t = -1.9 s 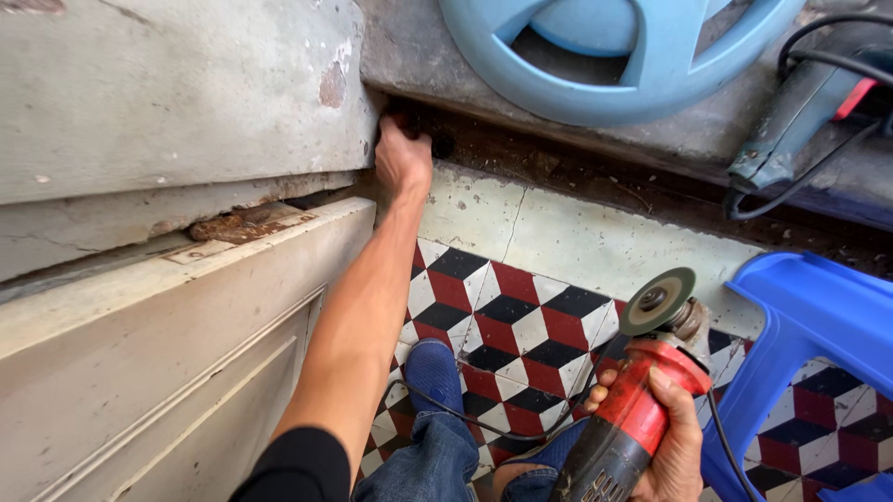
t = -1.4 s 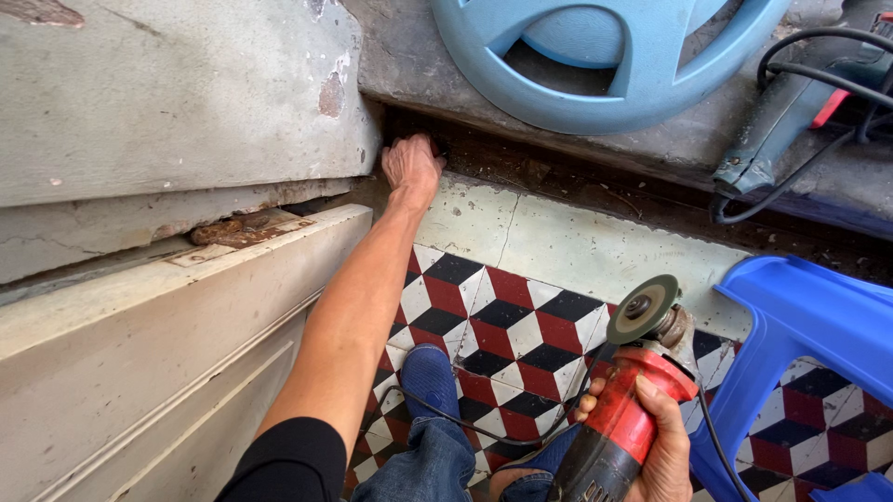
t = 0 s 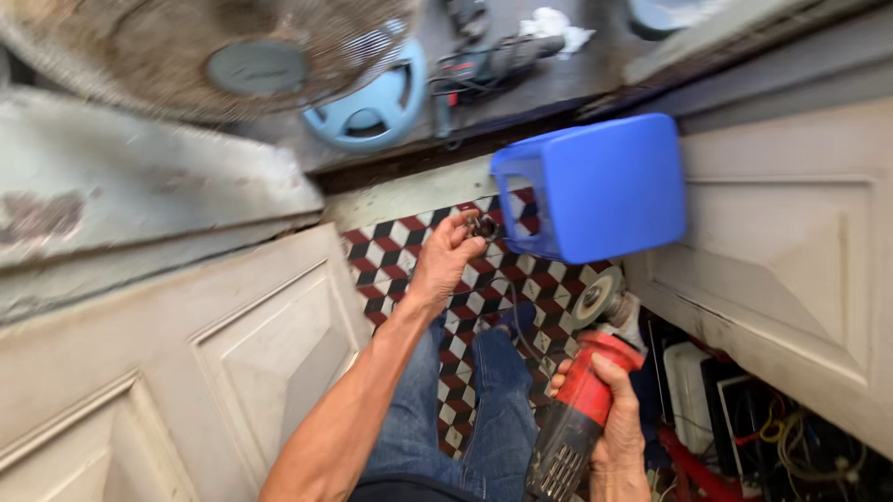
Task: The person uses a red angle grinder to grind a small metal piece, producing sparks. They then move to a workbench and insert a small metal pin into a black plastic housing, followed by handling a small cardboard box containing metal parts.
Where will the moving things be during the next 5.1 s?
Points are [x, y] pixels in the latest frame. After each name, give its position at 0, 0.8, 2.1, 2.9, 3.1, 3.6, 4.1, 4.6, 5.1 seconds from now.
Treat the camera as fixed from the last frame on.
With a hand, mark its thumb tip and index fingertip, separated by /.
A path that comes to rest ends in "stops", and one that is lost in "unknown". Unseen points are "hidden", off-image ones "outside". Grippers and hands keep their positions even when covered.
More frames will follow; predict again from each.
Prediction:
red angle grinder: [586, 390] [630, 452] [673, 448] [637, 458] [638, 455] [632, 454] [634, 444] stops
small metal pin: hidden [571, 217] [527, 365] [526, 379] [541, 379] [551, 379] [555, 373] [569, 369] [563, 356]
round black plastic knob: [483, 226] [596, 221] stops
left hand: [481, 240]/[477, 213] [578, 230]/[557, 207] [523, 392]/[513, 352] [514, 407]/[510, 368] [519, 404]/[523, 371] [537, 411]/[530, 369] [540, 399]/[534, 363] [556, 390]/[547, 365] [550, 374]/[544, 354]
right hand: [600, 359]/[576, 354] [641, 437]/[619, 429] [667, 434]/[637, 399] [619, 445]/[598, 413] [621, 445]/[599, 413] [614, 444]/[594, 407] [615, 429]/[595, 405] [621, 427]/[599, 406] [621, 424]/[600, 401]

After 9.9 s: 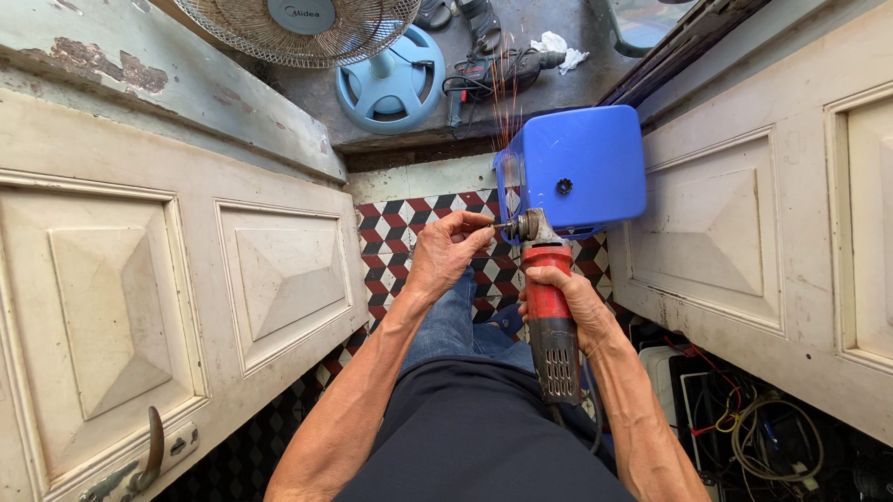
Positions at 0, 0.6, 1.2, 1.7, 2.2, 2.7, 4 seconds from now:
small metal pin: [502, 224] [495, 211] [493, 218] [492, 218] [488, 226] stops
left hand: [490, 233]/[492, 225] [475, 208]/[482, 210] [473, 218]/[479, 219] [471, 227]/[475, 215] [464, 234]/[468, 219] stops

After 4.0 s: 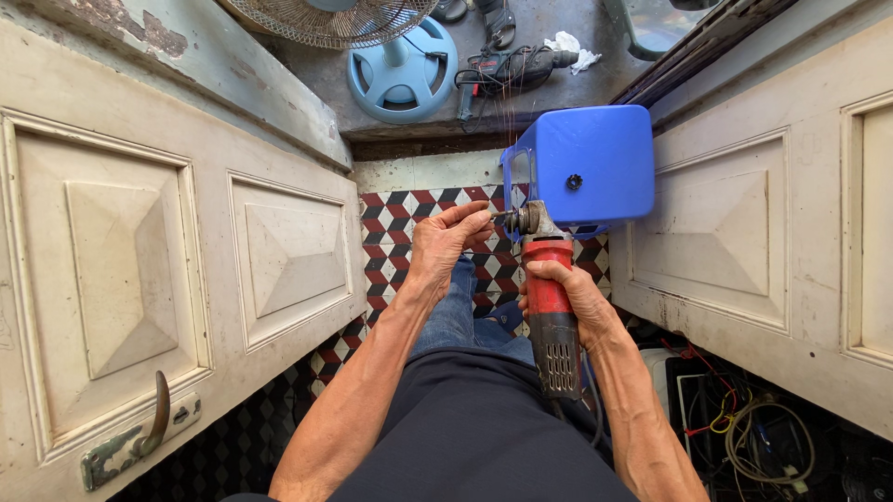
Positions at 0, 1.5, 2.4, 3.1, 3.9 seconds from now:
left hand: [483, 217]/[485, 207] [488, 216]/[490, 207] [495, 212]/[495, 204] [498, 211]/[499, 204] [503, 213]/[503, 205]

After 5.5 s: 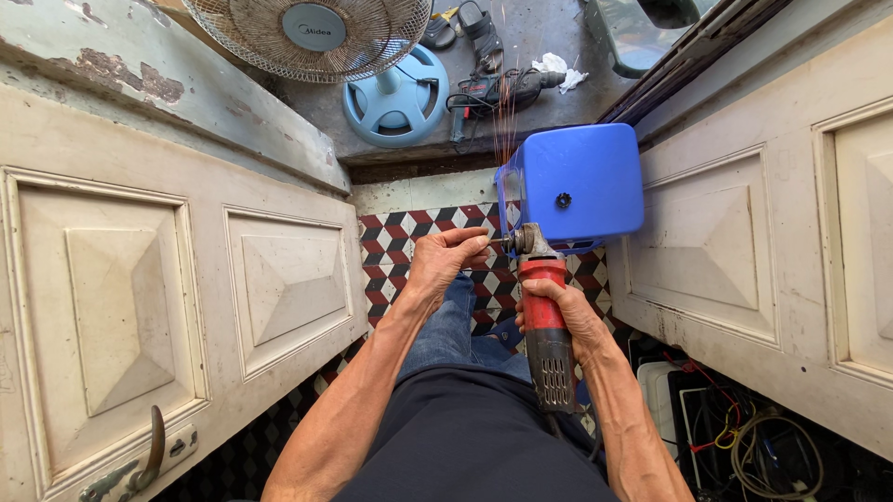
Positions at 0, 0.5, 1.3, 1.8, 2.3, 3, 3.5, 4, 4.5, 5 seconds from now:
small metal pin: [500, 240] [500, 238] [499, 240] [489, 241] [477, 232] [492, 219] [492, 217] [494, 215] stops
left hand: [483, 241]/[484, 233] [483, 240]/[484, 232] [483, 242]/[484, 233] [471, 245]/[474, 236] [458, 235]/[464, 226] [475, 222]/[478, 213] [475, 219]/[479, 210] [480, 216]/[481, 207] [486, 215]/[488, 204] [489, 217]/[492, 205]

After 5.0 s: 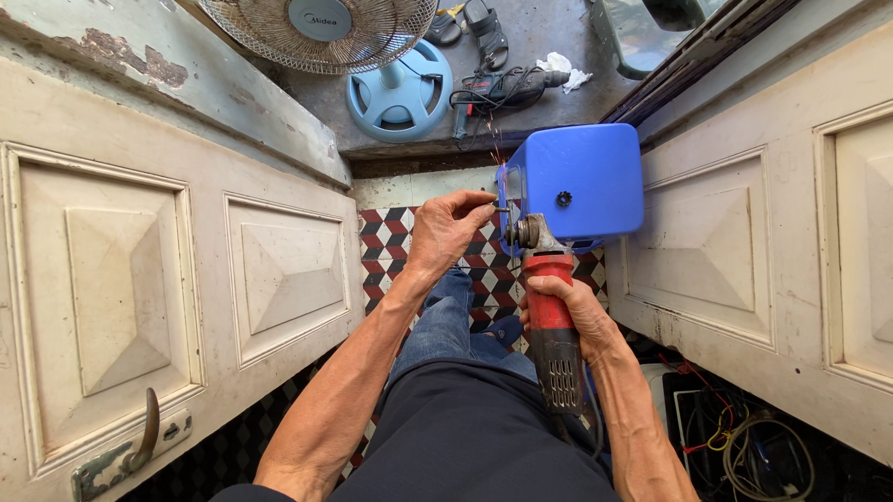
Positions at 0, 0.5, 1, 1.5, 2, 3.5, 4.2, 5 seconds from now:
red angle grinder: [550, 305] [549, 307] [556, 308] [553, 311] [551, 316] [530, 376] [489, 445] [514, 444]
small metal pin: [501, 209] [501, 203] [488, 208] [499, 211] [497, 215] [432, 261] [420, 339] [459, 336]
left hand: [490, 211]/[493, 199] [485, 205]/[488, 195] [468, 209]/[474, 200] [481, 212]/[483, 200] [479, 217]/[483, 205] [407, 269]/[421, 257] [401, 345]/[410, 329] [440, 341]/[446, 327]
right hand: [536, 282]/[528, 283] [534, 283]/[528, 284] [541, 284]/[534, 283] [537, 288]/[530, 289] [534, 291]/[527, 290] [514, 351]/[511, 347] [472, 425]/[472, 411] [495, 427]/[494, 408]

